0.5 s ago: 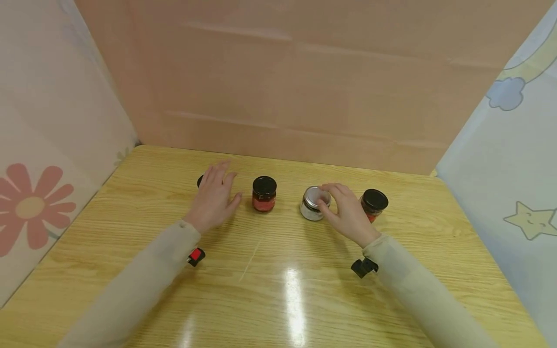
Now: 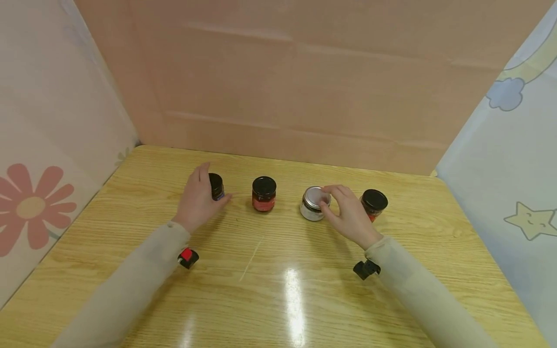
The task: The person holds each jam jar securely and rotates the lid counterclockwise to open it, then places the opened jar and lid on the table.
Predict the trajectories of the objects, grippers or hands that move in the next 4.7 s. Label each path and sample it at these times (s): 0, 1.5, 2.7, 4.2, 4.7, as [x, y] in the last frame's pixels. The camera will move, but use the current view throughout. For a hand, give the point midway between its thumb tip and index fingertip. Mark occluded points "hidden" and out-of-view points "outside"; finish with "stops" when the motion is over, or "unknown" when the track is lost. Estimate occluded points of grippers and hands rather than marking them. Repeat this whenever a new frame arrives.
blue-labeled jar of dark jam: [214, 189] [211, 193] [228, 193] [288, 205] [295, 208]
black jar lid with white inside: [212, 182] [209, 184] [230, 185] [295, 200] [305, 202]
left hand: [221, 179] [218, 192] [232, 194] [291, 213] [298, 217]
right hand: [326, 198] [327, 200] [322, 198] [301, 199] [303, 202]

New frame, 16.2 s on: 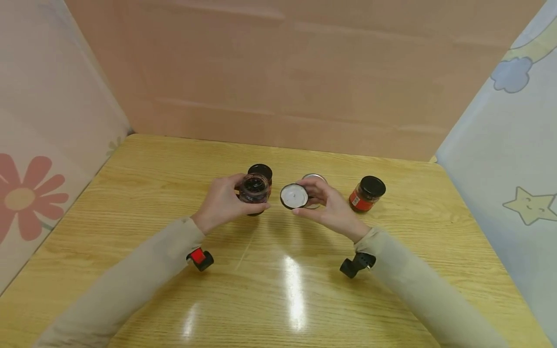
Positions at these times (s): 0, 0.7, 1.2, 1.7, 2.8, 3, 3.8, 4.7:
blue-labeled jar of dark jam: [254, 193] [234, 190] [223, 183] [217, 178] stops
black jar lid with white inside: [294, 196] [285, 200] [280, 201] [278, 204] [276, 205] [274, 206] [261, 210] [237, 209]
left hand: [265, 196] [245, 192] [230, 184] [225, 177] [221, 176] stops
right hand: [299, 199] [290, 202] [284, 204] [283, 206] [280, 209] [279, 209] [264, 214] [239, 212]

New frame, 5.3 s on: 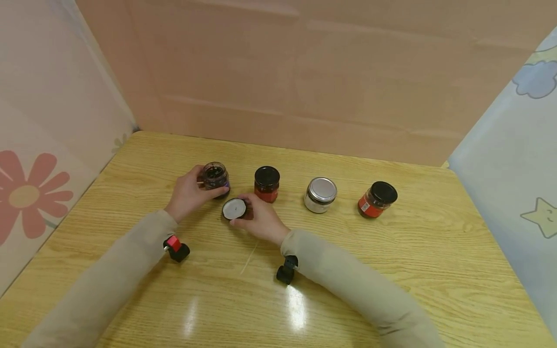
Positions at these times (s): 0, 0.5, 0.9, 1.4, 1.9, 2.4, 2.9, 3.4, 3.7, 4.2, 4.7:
blue-labeled jar of dark jam: [216, 180] [209, 181] [205, 181] stops
black jar lid with white inside: [234, 209] [232, 203] [230, 199] stops
left hand: [219, 180] [213, 178] [208, 179] [206, 179] [204, 178] [204, 176] [205, 163] [219, 167] [225, 170] [246, 177] [262, 183]
right hand: [236, 210] [233, 202] [233, 198] [231, 194] [232, 195] [231, 196] [230, 199] [250, 194] [263, 190] [279, 187] [286, 185]

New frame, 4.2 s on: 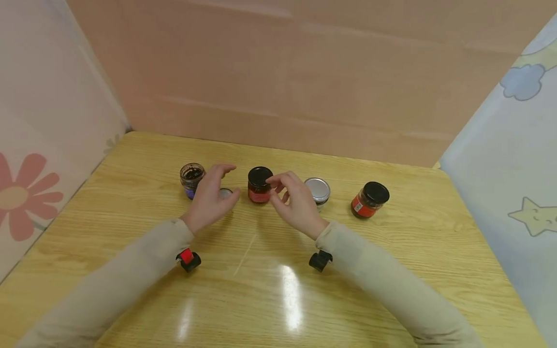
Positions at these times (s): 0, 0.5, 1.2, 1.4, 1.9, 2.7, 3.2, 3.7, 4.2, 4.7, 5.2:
left hand: [240, 178] [256, 184] [265, 185] [266, 184] [267, 184] [268, 187] [271, 185] [272, 188] [273, 191] stops
right hand: [273, 188] [280, 186] [285, 188] [286, 187] [286, 187] [285, 184] [279, 183] [275, 182] [274, 184] stops

